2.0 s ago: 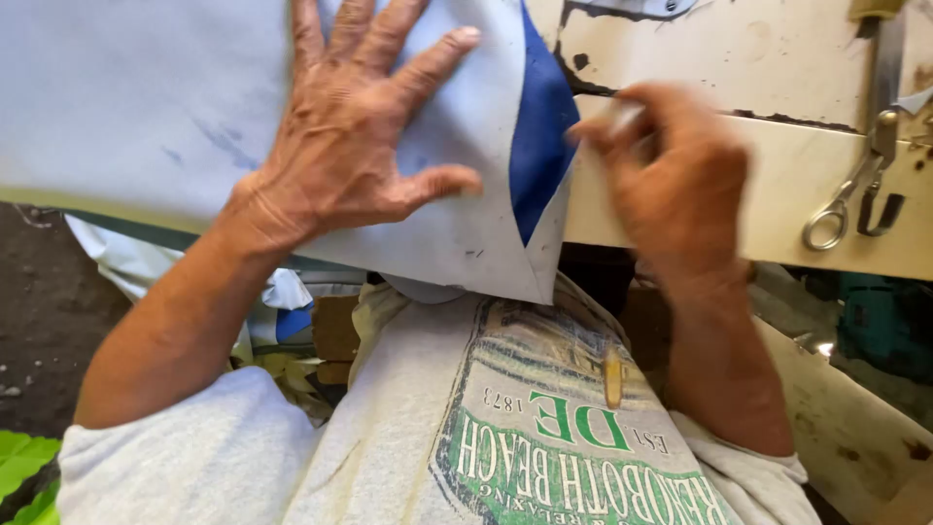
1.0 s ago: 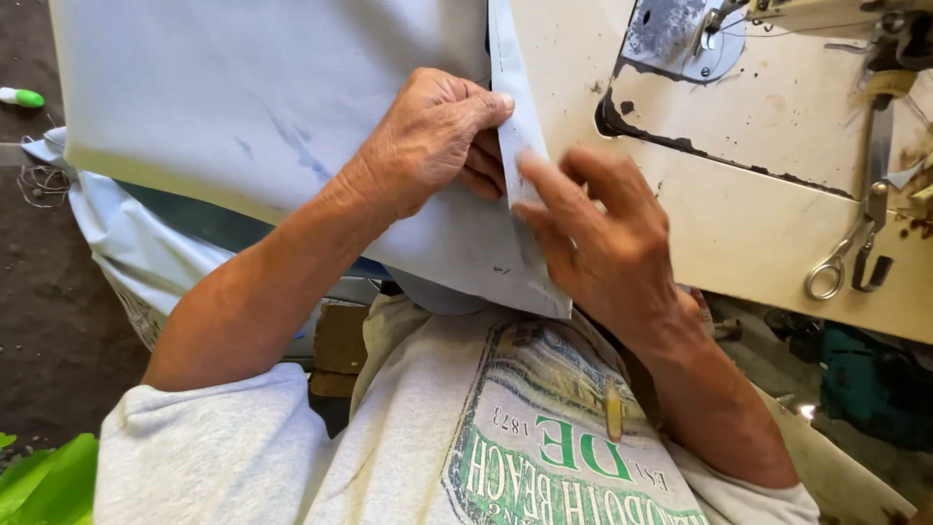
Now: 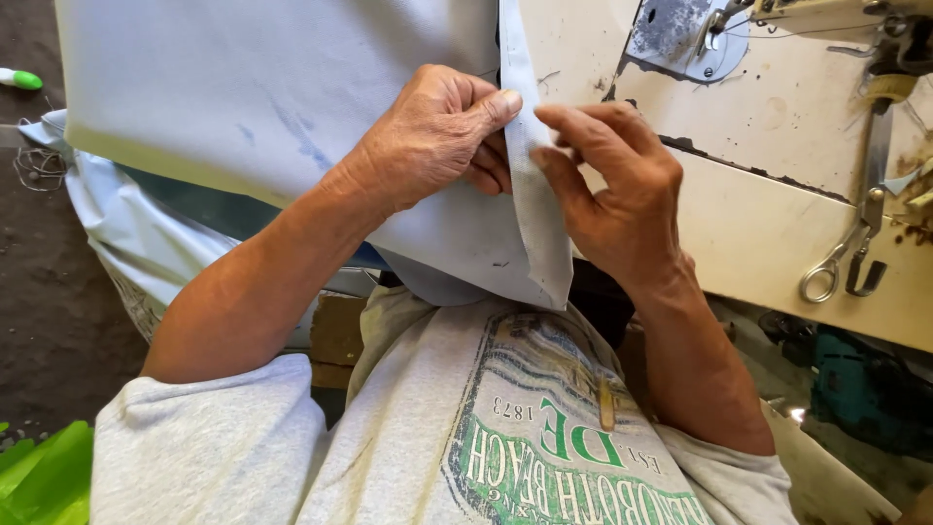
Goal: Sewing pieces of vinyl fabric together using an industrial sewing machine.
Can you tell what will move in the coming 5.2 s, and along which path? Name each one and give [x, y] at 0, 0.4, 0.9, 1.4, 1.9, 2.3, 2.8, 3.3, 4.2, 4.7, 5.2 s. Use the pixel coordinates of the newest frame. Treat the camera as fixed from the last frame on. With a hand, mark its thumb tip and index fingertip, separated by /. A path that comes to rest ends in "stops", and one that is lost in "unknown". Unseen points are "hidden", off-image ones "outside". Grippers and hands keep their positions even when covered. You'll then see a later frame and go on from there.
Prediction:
grey and blue vinyl cover: [313, 124] [314, 126] [323, 133] [331, 132] [326, 131] [323, 140] [322, 136] [326, 143] [333, 142] stops
left hand: [522, 97]/[528, 146] [502, 143]/[527, 156] [526, 139]/[530, 152] [512, 151]/[538, 155] [505, 157]/[536, 167] [513, 152]/[525, 173] [508, 158]/[517, 175] [519, 154]/[551, 148] [525, 155]/[545, 151] [527, 156]/[550, 135] [572, 214]/[561, 160]
right hand: [537, 144]/[543, 108] [520, 116]/[532, 121] [553, 143]/[562, 123] [551, 106]/[551, 94] [571, 75]/[561, 87] [538, 111]/[535, 122] [536, 100]/[531, 100] [562, 106]/[559, 95] [580, 130]/[581, 115] [562, 123]/[567, 132] [593, 139]/[619, 99]

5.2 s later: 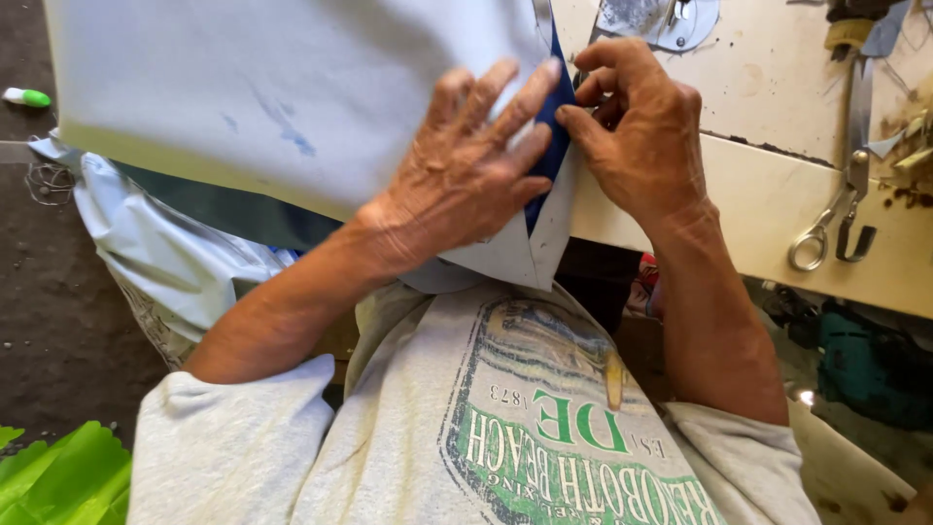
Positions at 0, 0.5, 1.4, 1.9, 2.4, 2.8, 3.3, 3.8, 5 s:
grey and blue vinyl cover: [306, 124] [307, 114] [312, 110] [301, 105] [316, 102] [328, 99] [311, 100] [322, 97] [322, 100]
left hand: [547, 185]/[531, 130] [536, 145]/[512, 102] [536, 134]/[504, 81] [538, 131]/[501, 73] unknown
right hand: [561, 108]/[580, 63] [545, 48]/[539, 35] outside [597, 15]/outside [609, 104]/[619, 70] [578, 131]/[599, 111] [576, 92]/[583, 66] [574, 73]/[573, 70] [568, 51]/[565, 46]

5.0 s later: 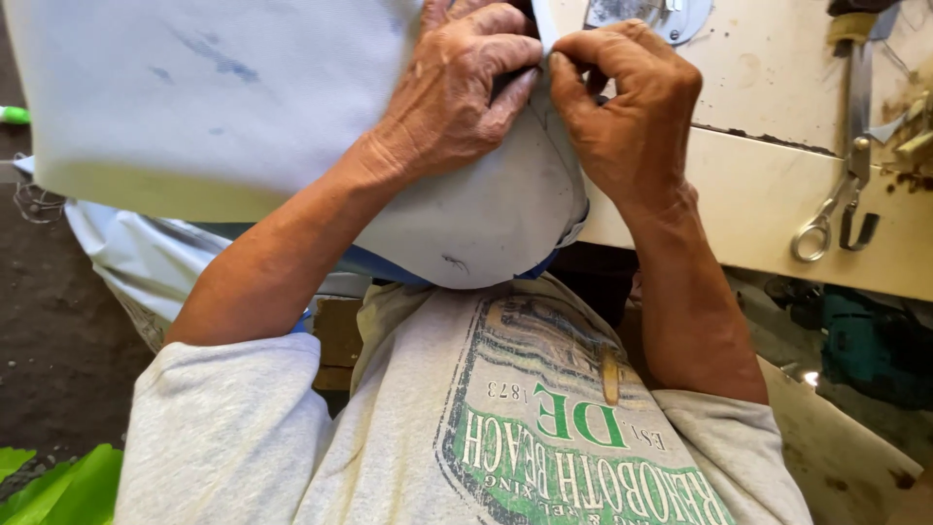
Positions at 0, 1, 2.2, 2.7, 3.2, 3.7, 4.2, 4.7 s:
grey and blue vinyl cover: [306, 117] [318, 127] [306, 147] [308, 132] [300, 130] [302, 136] [301, 134] [296, 142]
left hand: [538, 74]/[543, 64] [544, 77]/[530, 78] [504, 193]/[559, 112] [517, 192]/[543, 81] [516, 190]/[538, 74] stops
right hand: [558, 52]/[554, 48] [564, 245]/[561, 230] [559, 154]/[565, 120] [549, 165]/[547, 131] [535, 155]/[541, 127] [545, 240]/[564, 208] [556, 79]/[575, 99] [568, 102]/[574, 79]

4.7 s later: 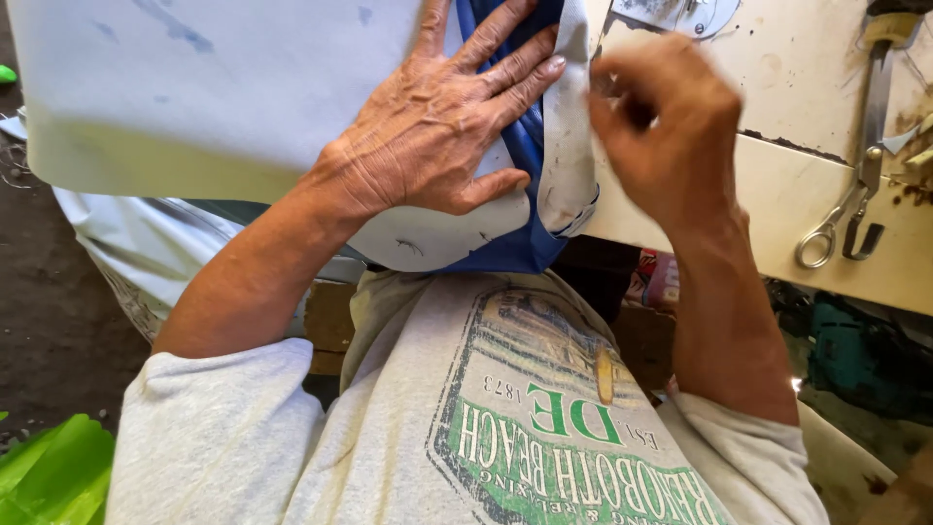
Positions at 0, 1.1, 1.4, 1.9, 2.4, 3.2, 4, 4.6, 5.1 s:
grey and blue vinyl cover: [306, 109] [307, 111] [316, 115] [312, 116] [335, 95] [353, 92] [339, 101] [329, 107] [328, 83]
left hand: [528, 179]/[561, 56] [531, 180]/[566, 60] [535, 178]/[567, 59] [532, 178]/[576, 70] [544, 139]/[579, 13] [630, 82]/[635, 65] unknown
right hand: [594, 88]/[603, 64] [588, 144]/[597, 156] [548, 194]/[559, 190] [629, 216]/[636, 213] [659, 179]/[679, 157] [632, 133]/[666, 94] [652, 136]/[670, 95] [542, 119]/[565, 72] outside

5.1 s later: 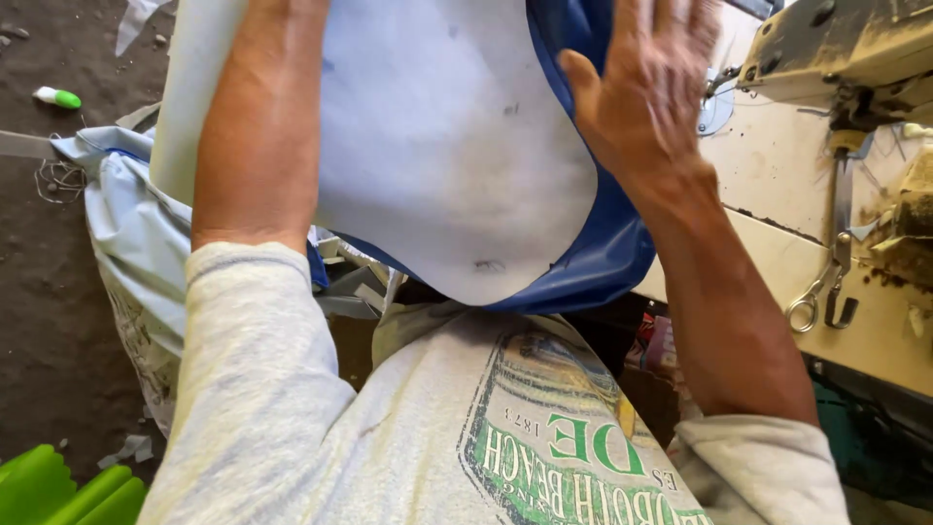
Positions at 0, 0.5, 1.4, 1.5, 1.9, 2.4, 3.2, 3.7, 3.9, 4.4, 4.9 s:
grey and blue vinyl cover: [401, 139] [409, 186] [489, 135] [492, 132] [523, 123] [508, 126] [509, 130] [523, 130] [508, 117] [495, 157] [497, 119]
right hand: [556, 55]/outside [580, 68]/[591, 109] [672, 198]/[688, 165] [674, 192]/[692, 158] [697, 136]/[714, 109] [733, 123]/[729, 97] [780, 169]/[762, 145] [673, 226]/[695, 181] [680, 246]/[713, 195] [656, 298]/[667, 254] [673, 239]/[660, 202]

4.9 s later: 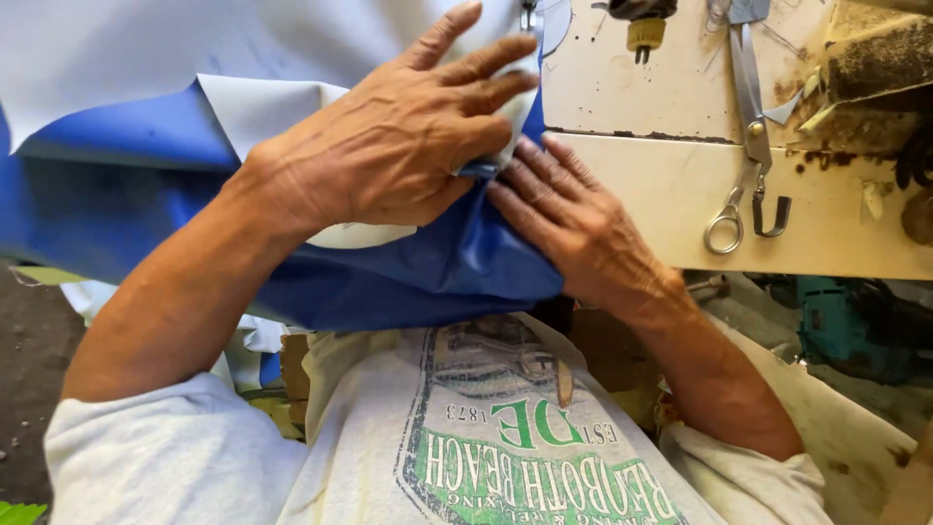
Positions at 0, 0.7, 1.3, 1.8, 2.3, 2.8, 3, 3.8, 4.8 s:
grey and blue vinyl cover: [277, 139] [305, 151] [308, 166] [281, 136] stops
large metal scissors: [755, 140] [755, 140] [755, 140] [755, 140] [755, 140] [755, 140] [760, 147] [569, 303] [717, 178]
thin dark sewing thread: hidden hidden hidden hidden [494, 138] [456, 198] [234, 150] [513, 107] [494, 101]
left hand: [469, 171]/[494, 145] [483, 171]/[479, 171] [483, 173]/[470, 162] [514, 234]/[498, 131] [519, 264]/[496, 260] [371, 264]/[366, 268] outside/[3, 338] [547, 176]/[542, 188] [498, 158]/[501, 158]
right hand: [516, 220]/[487, 182] [478, 223]/[452, 185] [466, 236]/[459, 180] [525, 106]/[521, 100] [522, 276]/[502, 283] [698, 250]/[725, 221] [739, 240]/[764, 199] [629, 434]/[554, 358] [662, 257]/[723, 220]

